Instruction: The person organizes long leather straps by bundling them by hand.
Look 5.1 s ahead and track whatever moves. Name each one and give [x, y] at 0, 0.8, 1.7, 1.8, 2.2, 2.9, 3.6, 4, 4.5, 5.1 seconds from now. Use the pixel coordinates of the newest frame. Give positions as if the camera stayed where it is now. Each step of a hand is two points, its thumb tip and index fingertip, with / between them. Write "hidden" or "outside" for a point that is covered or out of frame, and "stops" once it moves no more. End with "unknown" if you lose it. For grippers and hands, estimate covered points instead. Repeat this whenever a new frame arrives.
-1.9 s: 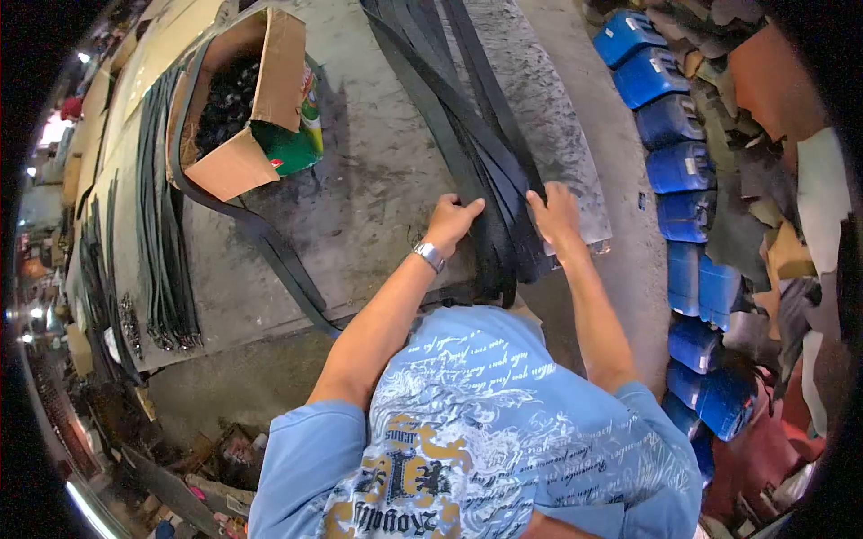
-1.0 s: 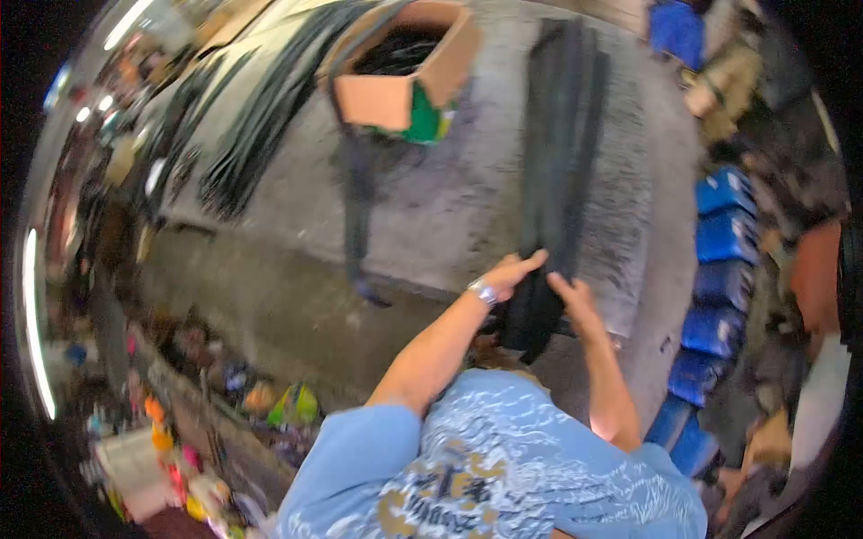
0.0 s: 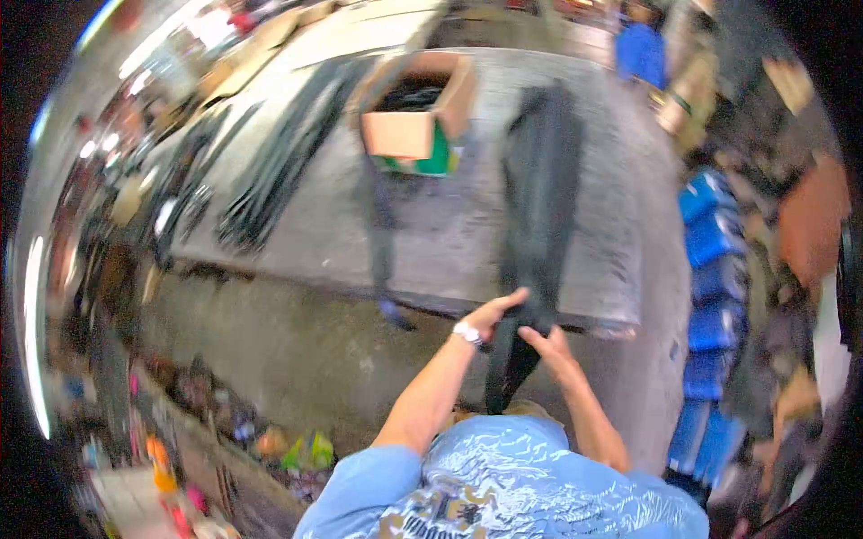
bundle of black leather straps: [539, 236] hidden [142, 363] [140, 352] [131, 337] [109, 312] [122, 274] [118, 273] [104, 295] [98, 295]

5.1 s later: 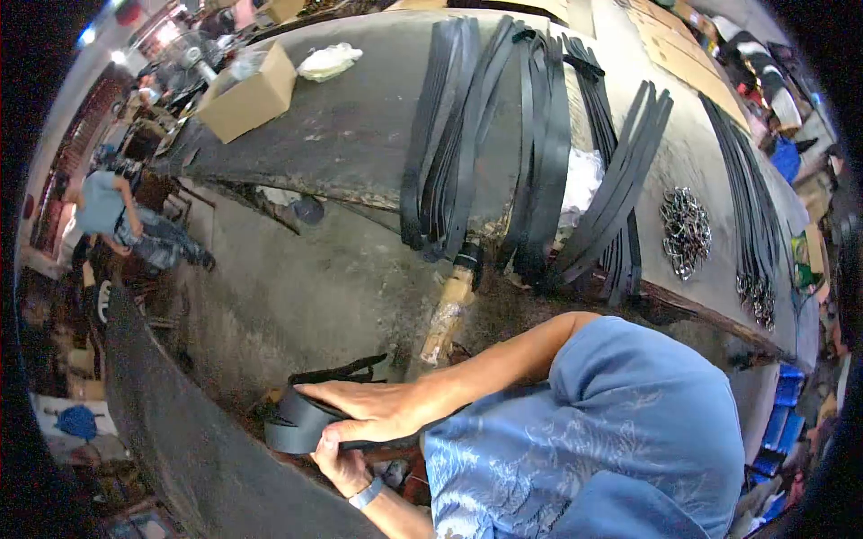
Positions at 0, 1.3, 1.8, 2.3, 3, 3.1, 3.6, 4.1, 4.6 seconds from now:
bundle of black leather straps: [303, 418] hidden hidden [346, 3] [342, 82] [343, 89] [342, 94] [363, 89] [373, 84]

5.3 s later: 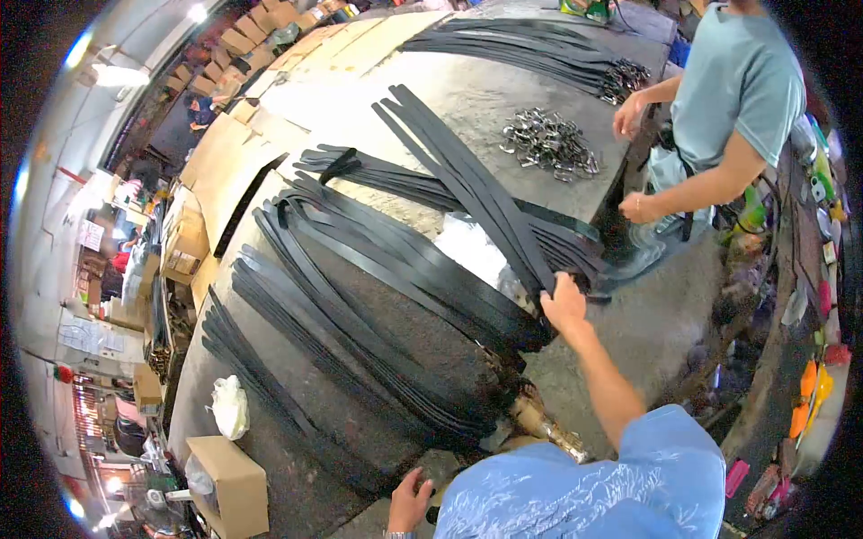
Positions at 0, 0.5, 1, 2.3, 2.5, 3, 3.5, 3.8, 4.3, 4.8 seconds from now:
small bundle of black leather straps: [475, 186] [498, 204] [522, 205] [530, 247] [454, 265] [284, 369] [243, 395] [252, 404] [252, 401] [288, 397]
left hand: [432, 484]/[419, 470] [453, 467]/[444, 451] [512, 388]/[507, 368] [496, 182]/[515, 174] [408, 138]/[455, 123] unknown
right hand: [541, 297]/[560, 271] [533, 295]/[553, 267] [556, 262]/[563, 236] [589, 415]/[606, 386] [596, 450]/[624, 416] unknown

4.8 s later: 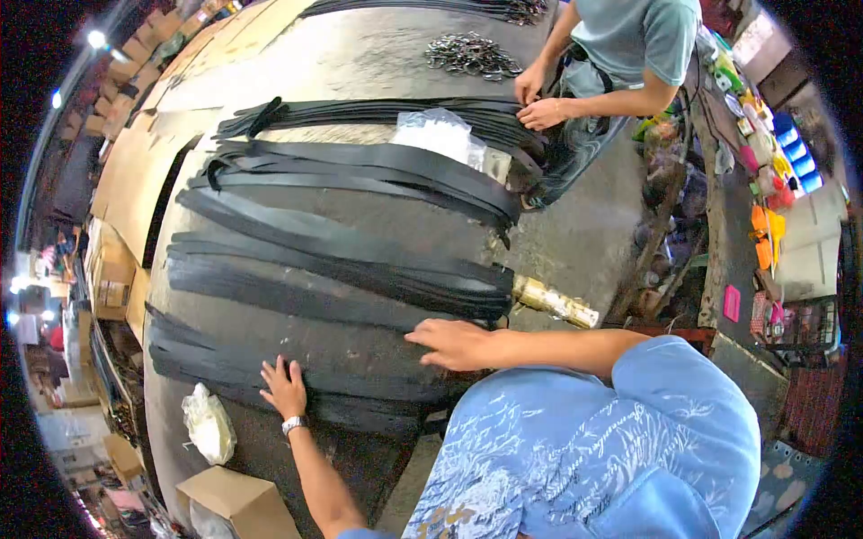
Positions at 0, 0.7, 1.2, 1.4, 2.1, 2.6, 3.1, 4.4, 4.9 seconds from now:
small bundle of black leather straps: [270, 371] [286, 380] stops
left hand: [295, 365]/[279, 358] [449, 253]/[429, 230] [487, 215]/[476, 211] [509, 214]/[499, 213] [428, 298]/[404, 295] [424, 312]/[375, 318] [410, 342]/[353, 354] [419, 347]/[372, 351] [411, 345]/[371, 344]
right hand: [424, 364]/[410, 339] [516, 186]/[520, 169] [500, 191]/[505, 180] [502, 180]/[505, 178] [497, 248]/[488, 223] [496, 259]/[482, 228] [486, 351]/[480, 328] [493, 335]/[496, 326] [543, 346]/[543, 331]

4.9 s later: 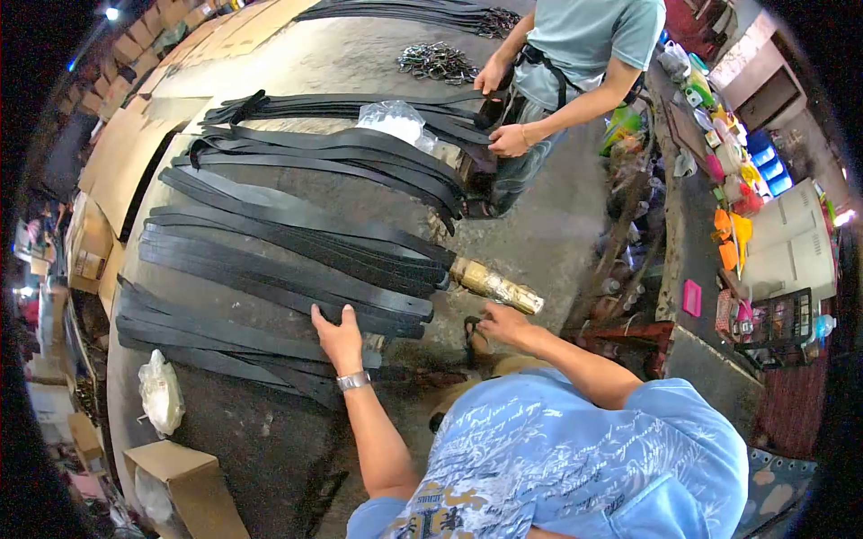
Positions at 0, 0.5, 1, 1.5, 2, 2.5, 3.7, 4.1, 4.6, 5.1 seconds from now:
single black leather strap: [384, 100] [384, 100] [384, 100] [384, 100] [385, 95] [420, 70] [360, 68] [354, 55] stops
single black leather strap: hidden hidden hidden hidden hidden hidden [396, 45] [396, 45] [388, 45] [400, 7]
left hand: [344, 307]/[309, 306] [369, 309]/[337, 313] [493, 310]/[466, 308] [531, 261]/[515, 261] [536, 216]/[520, 221] [486, 112]/[477, 120] [452, 173]/[452, 182] [470, 196]/[460, 210] [458, 97]/[448, 102] [455, 109]/[450, 119]
right hand: [481, 325]/[482, 312] [528, 295]/[526, 287] [565, 240]/[559, 236] [476, 113]/[468, 102] [460, 107]/[459, 105] [462, 107]/[457, 116] [310, 32]/[303, 34] [419, 107]/[412, 100] [414, 105]/[400, 96] [390, 80]/[384, 86]

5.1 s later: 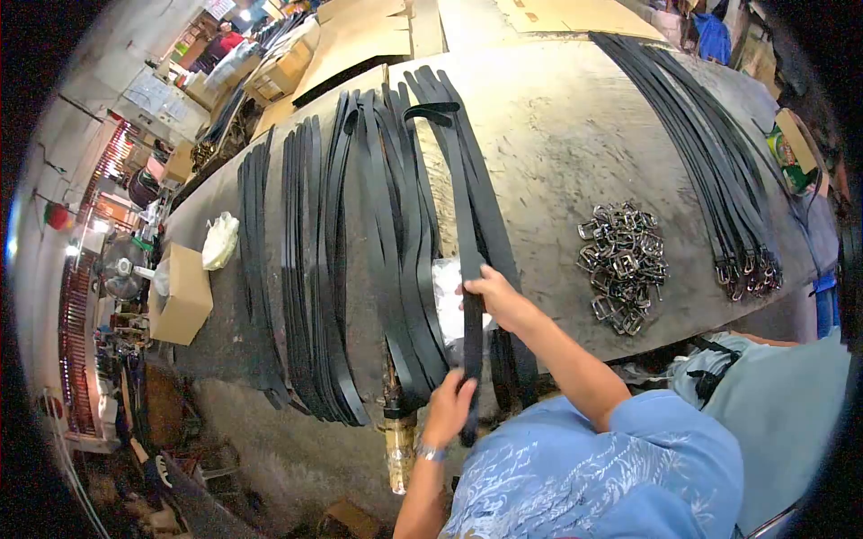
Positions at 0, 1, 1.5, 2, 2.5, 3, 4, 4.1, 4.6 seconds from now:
single black leather strap: [469, 256] [456, 307] [472, 313] [494, 288] [541, 260] [565, 283] [552, 297] stops
left hand: [472, 383]/[466, 378] outside outside [484, 422]/[484, 411] [553, 379]/[541, 363] [524, 364]/[490, 338] [521, 365]/[493, 342] [520, 365]/[494, 340] [532, 357]/[522, 349]
right hand: [467, 283]/[463, 277] [455, 246]/[447, 243] [466, 231]/[465, 221] [538, 102]/[547, 97] [575, 331]/[584, 305] [546, 337]/[556, 314] [532, 341]/[545, 311] stops

